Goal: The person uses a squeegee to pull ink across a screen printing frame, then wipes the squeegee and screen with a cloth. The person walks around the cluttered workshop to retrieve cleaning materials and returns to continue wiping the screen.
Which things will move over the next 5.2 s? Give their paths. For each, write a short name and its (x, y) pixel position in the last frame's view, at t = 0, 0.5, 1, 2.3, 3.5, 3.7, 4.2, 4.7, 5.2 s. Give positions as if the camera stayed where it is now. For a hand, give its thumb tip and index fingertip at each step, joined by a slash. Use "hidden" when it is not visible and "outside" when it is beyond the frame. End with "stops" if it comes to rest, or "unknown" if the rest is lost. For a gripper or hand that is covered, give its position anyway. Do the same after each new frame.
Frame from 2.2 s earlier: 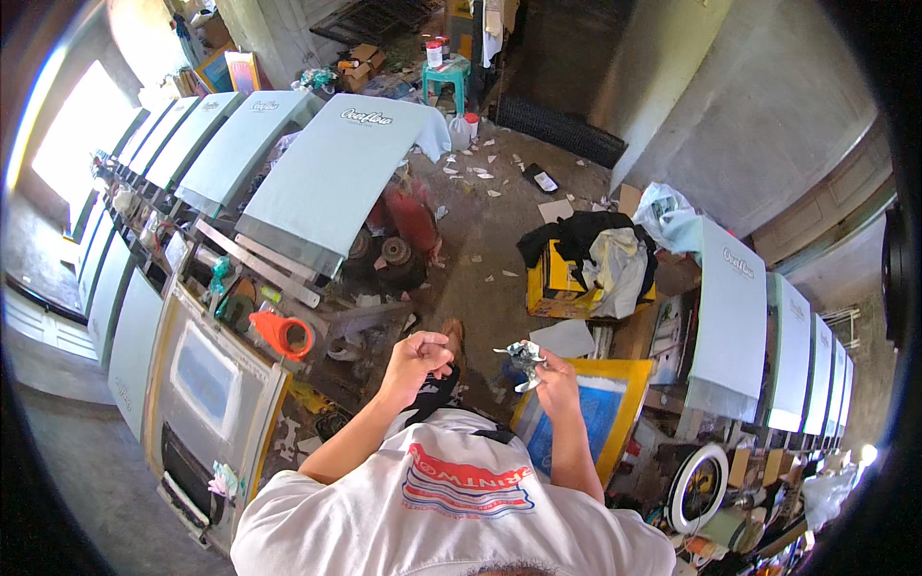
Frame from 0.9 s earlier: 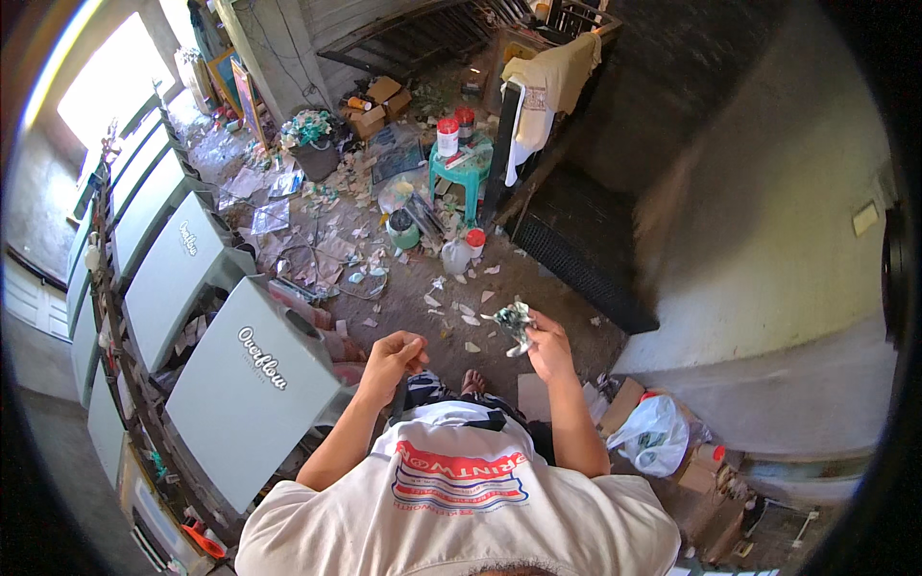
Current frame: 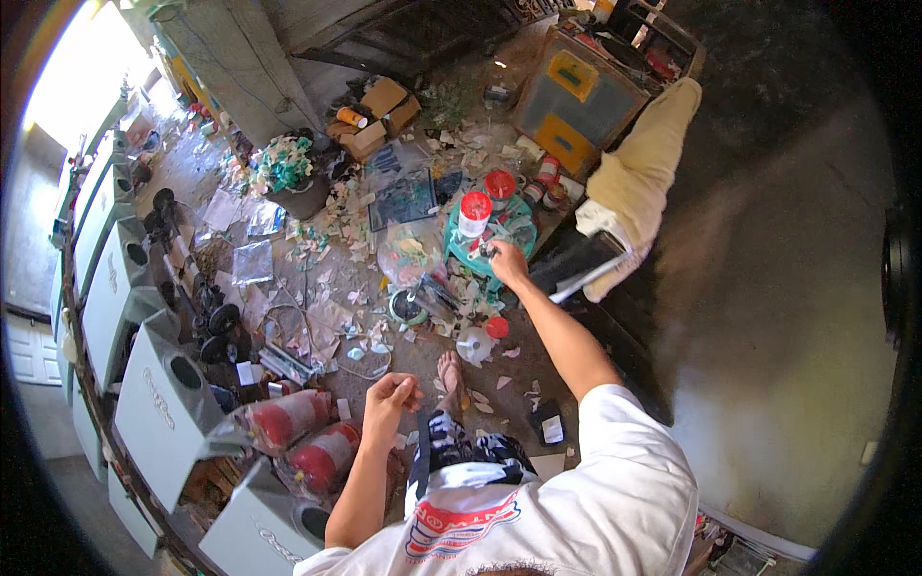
dark ink-stained rag: (484, 249) (464, 178) (472, 191) hidden hidden hidden hidden hidden hidden
left hand: (409, 382)/(415, 384) (380, 351)/(386, 353) (391, 365)/(396, 364) outside outside outside outside outside outside
right hand: (494, 254)/(489, 242) (481, 214)/(477, 197) (469, 356)/(465, 345) outside outside outside outside outside outside

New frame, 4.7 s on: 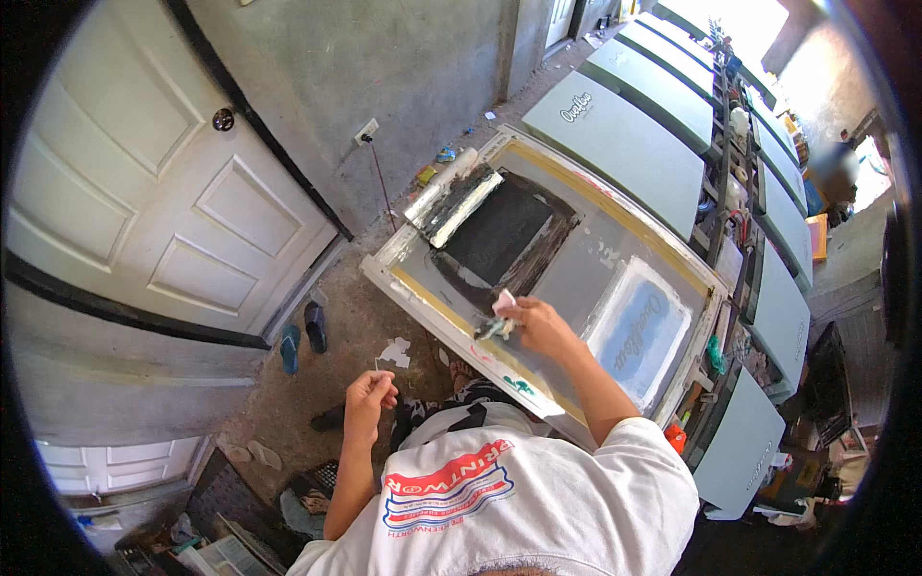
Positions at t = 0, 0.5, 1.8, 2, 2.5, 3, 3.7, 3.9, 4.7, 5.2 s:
white-pink cloth with green stains: (500, 314) (517, 220) (522, 223) (523, 212) (532, 207) (512, 229) (499, 241) (503, 243) (511, 240) (525, 229)
left hand: (388, 379)/(394, 378) (376, 303)/(383, 304) (402, 251)/(402, 252) (402, 248)/(402, 248) stops
right hand: (523, 332)/(503, 309) (511, 247)/(514, 218) (525, 255)/(525, 219) (528, 243)/(525, 208) (529, 244)/(523, 212) (513, 269)/(501, 254) (509, 277)/(488, 256) (520, 276)/(497, 253) (522, 275)/(503, 257) (520, 274)/(507, 254)

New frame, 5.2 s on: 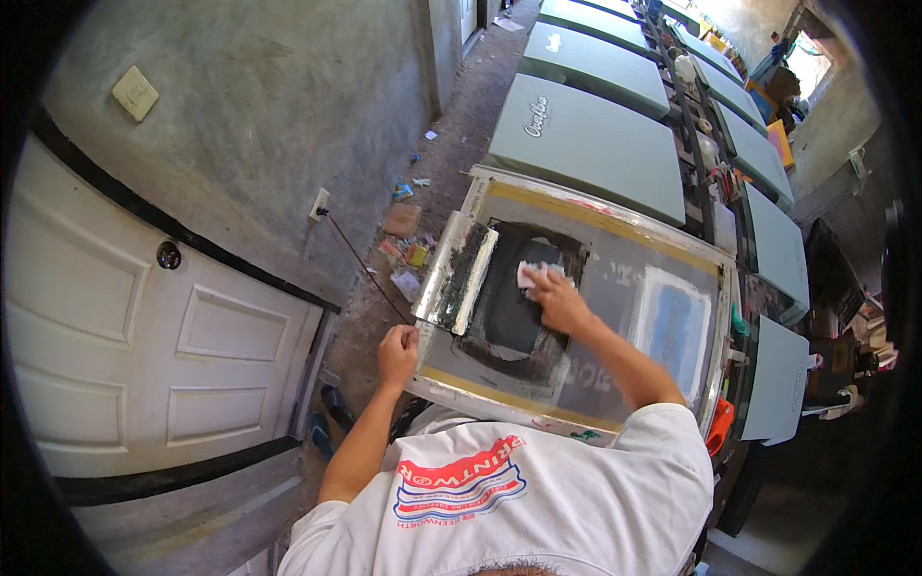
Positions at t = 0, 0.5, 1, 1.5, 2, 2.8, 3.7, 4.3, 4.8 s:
white-pink cloth with green stains: (534, 276) (519, 307) (512, 328) (534, 276) (507, 327) (511, 294) (511, 288) (508, 304) (532, 242)
right hand: (543, 322)/(523, 306) (544, 331)/(520, 319) (541, 343)/(520, 335) (546, 318)/(527, 306) (533, 335)/(511, 320) (537, 308)/(515, 296) (539, 313)/(515, 305) (538, 317)/(510, 310) (545, 275)/(523, 259)

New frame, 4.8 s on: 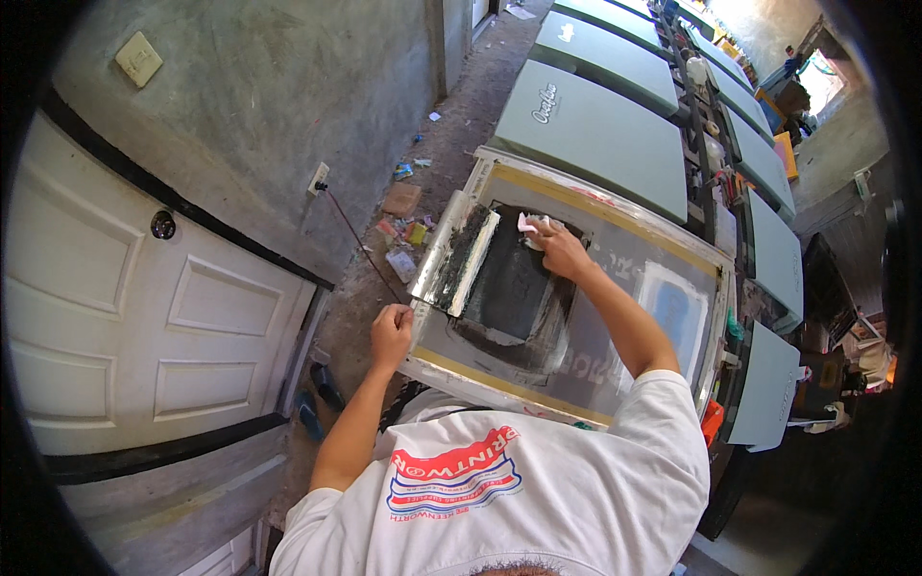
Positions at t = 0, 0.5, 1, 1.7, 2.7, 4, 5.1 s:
white-pink cloth with green stains: (533, 228) (527, 241) (537, 236) (518, 287) (527, 271) (534, 258) (498, 328)
right hand: (544, 262)/(524, 244) (542, 270)/(523, 250) (545, 274)/(528, 257) (544, 310)/(520, 296) (543, 305)/(523, 288) (541, 301)/(522, 282) (522, 351)/(499, 335)

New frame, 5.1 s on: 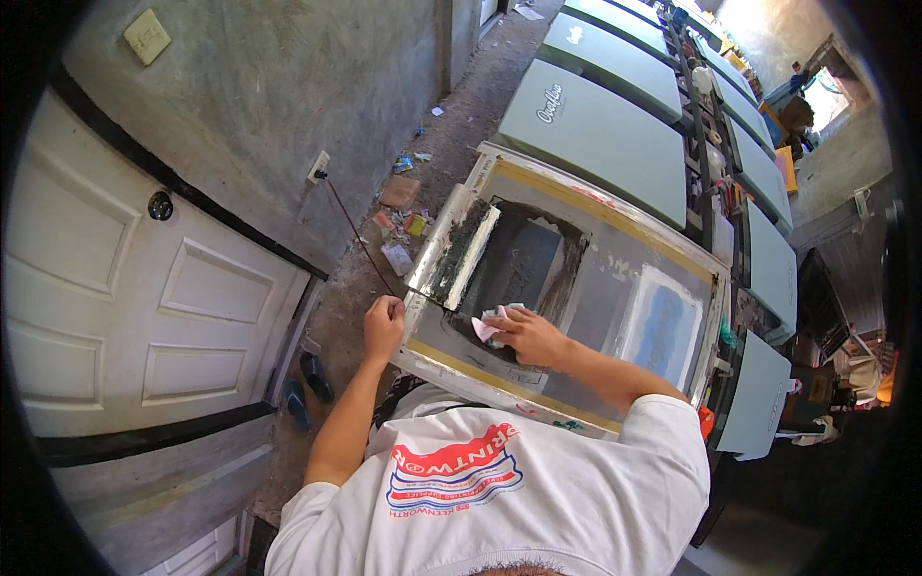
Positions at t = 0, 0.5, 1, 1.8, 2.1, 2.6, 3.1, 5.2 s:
white-pink cloth with green stains: (493, 324) (513, 318) (512, 299) (514, 275) (514, 274) (514, 275) (513, 274) (518, 266)
right hand: (516, 348)/(493, 331) (524, 299)/(515, 273) (520, 332)/(508, 311) (525, 295)/(510, 280) (525, 296)/(509, 281) (527, 297)/(509, 281) (527, 298)/(509, 280) (519, 331)/(493, 309)

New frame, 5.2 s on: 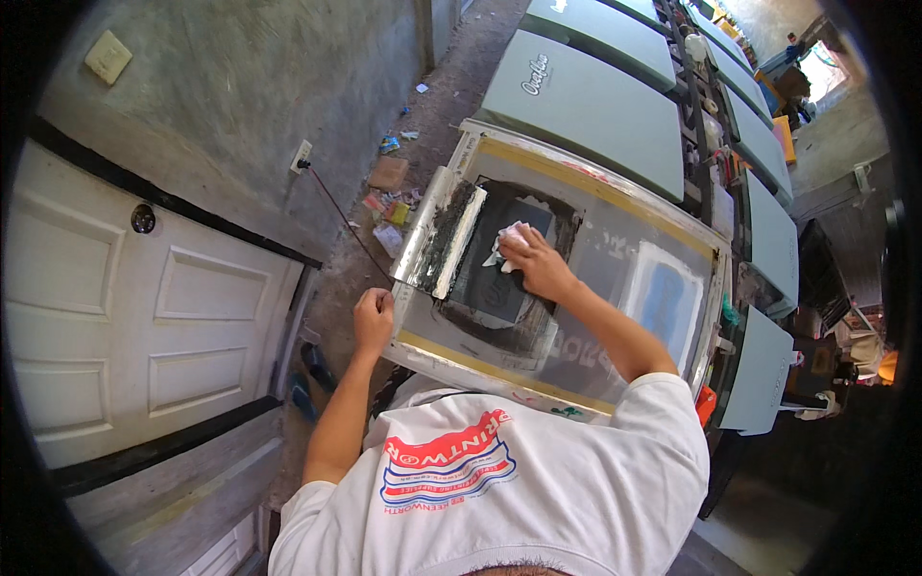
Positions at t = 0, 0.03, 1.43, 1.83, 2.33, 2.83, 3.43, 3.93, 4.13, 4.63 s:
white-pink cloth with green stains: (509, 243) (506, 248) (495, 253) (516, 211) (507, 247) (522, 237) (488, 297) (485, 310) (508, 290) (485, 419)
left hand: (389, 296)/(387, 296) (389, 296)/(387, 296) (390, 292)/(388, 293) (389, 292)/(388, 293) (388, 292)/(386, 293) (387, 291)/(385, 293) (384, 292)/(381, 291) (386, 289)/(386, 291) (383, 283)/(387, 285) (344, 292)/(347, 293)
right hand: (514, 310)/(485, 289) (513, 310)/(484, 292) (528, 259)/(498, 242) (531, 250)/(501, 228) (534, 264)/(504, 242) (535, 279)/(512, 257) (519, 311)/(486, 300) (507, 320)/(485, 309) (528, 320)/(512, 296) (485, 432)/(499, 406)

